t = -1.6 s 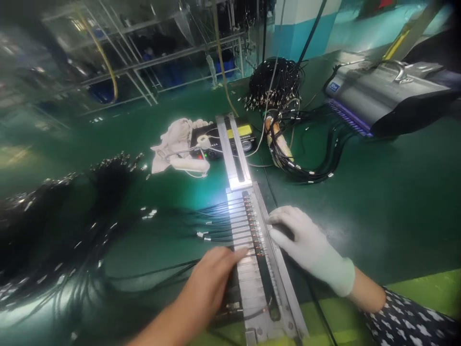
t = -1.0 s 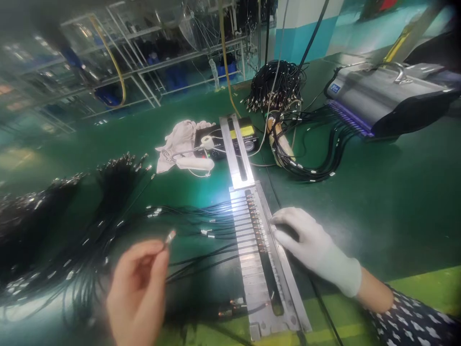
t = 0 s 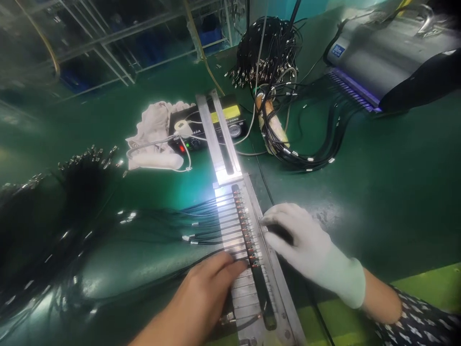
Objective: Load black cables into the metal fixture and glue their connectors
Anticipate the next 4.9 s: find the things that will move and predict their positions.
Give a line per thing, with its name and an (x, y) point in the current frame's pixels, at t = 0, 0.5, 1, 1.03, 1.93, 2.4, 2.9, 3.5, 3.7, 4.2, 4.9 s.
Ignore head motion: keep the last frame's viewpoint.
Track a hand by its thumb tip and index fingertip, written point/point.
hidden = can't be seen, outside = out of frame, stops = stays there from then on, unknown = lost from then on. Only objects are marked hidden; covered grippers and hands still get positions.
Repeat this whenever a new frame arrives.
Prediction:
black cable with metal connector: (181, 274) (176, 279) (176, 286) (176, 286) (176, 286) hidden hidden hidden hidden hidden hidden
black cable with metal connector: hidden hidden outside outside (201, 315) (170, 299) (176, 290) (175, 294) (169, 300) hidden hidden
black cable with metal connector: hidden hidden hidden hidden hidden hidden hidden hidden hidden outside (159, 328)
left hand: (227, 274)/(250, 267) (226, 285)/(242, 269) (198, 327)/(201, 334) (196, 328)/(199, 338) (191, 312)/(192, 326) (229, 292)/(244, 279) (228, 291)/(244, 276) (224, 291)/(244, 276) (218, 291)/(244, 277) outside/(222, 345) (228, 302)/(247, 296)
right hand: (271, 230)/(264, 229) (270, 230)/(265, 231) (271, 239)/(265, 234) (270, 239)/(265, 234) (269, 237)/(264, 235) (270, 234)/(264, 234) (272, 233)/(265, 232) (270, 230)/(265, 232) (268, 231)/(266, 235) (271, 243)/(267, 239) (272, 237)/(267, 238)

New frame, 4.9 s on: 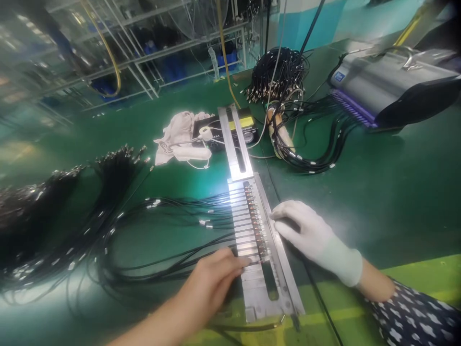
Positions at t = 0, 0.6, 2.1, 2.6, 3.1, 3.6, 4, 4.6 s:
black cable with metal connector: hidden hidden (200, 285) (199, 270) (192, 273) (190, 278) (190, 278) hidden
black cable with metal connector: hidden hidden (242, 338) (242, 338) (242, 338) (237, 334) (181, 311) (195, 282)
left hand: (238, 269)/(254, 267) (243, 267)/(256, 267) (244, 283)/(256, 287) (239, 280)/(256, 270) (233, 281)/(251, 268) (224, 343)/outside (226, 317)/(238, 317) (239, 290)/(251, 282)
right hand: (277, 222)/(273, 223) (277, 220)/(273, 222) (281, 225)/(276, 227) (280, 223)/(275, 226) (280, 223)/(275, 226) (280, 226)/(276, 228) (280, 226)/(276, 227) (285, 234)/(281, 236)

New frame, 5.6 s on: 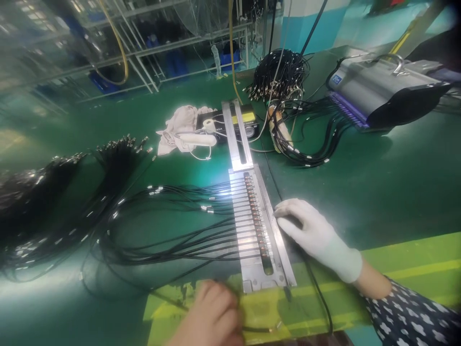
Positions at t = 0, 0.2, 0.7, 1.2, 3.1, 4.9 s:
black cable with metal connector: (243, 329) (189, 290) (186, 271) (190, 267) hidden hidden
left hand: (240, 332)/(237, 326) (235, 291)/(243, 292) (232, 275)/(245, 260) (236, 277)/(249, 261) (249, 205)/(258, 208) unknown
right hand: (281, 219)/(277, 221) (281, 218)/(277, 221) (281, 217)/(278, 221) (282, 216)/(279, 220) (277, 142)/(286, 139) unknown

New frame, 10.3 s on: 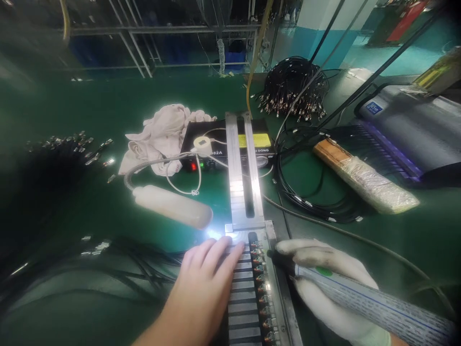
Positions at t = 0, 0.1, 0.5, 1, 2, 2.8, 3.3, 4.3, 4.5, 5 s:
glue pen with black tip: (357, 299) (357, 299) (362, 306) (358, 304) (360, 303) (361, 304) (370, 337) (373, 340) (373, 334) (372, 329)
right hand: (297, 271)/(297, 265) (297, 271)/(297, 265) (301, 279)/(301, 275) (298, 278)/(297, 273) (299, 274)/(298, 273) (296, 273)/(296, 267) (305, 304)/(303, 297) (305, 301)/(303, 296) (304, 298)/(302, 292) (306, 296)/(307, 287)

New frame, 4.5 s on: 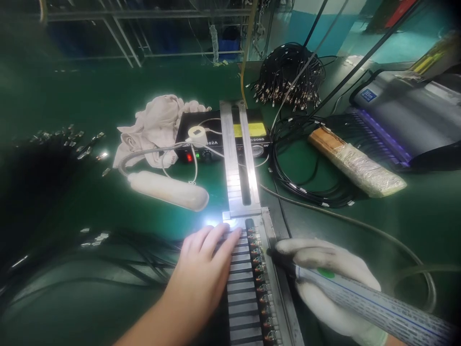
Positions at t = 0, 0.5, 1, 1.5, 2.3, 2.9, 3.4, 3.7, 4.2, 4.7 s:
glue pen with black tip: (357, 298) (357, 294) (361, 309) (360, 311) (362, 313) (362, 305) (374, 339) (369, 329) (372, 333) (371, 333)
right hand: (297, 274)/(295, 267) (299, 271)/(299, 262) (297, 282)/(298, 274) (298, 285)/(296, 275) (304, 279)/(301, 280) (299, 277)/(298, 272) (311, 309)/(311, 298) (301, 301)/(300, 290) (308, 302)/(303, 294) (307, 301)/(303, 294)

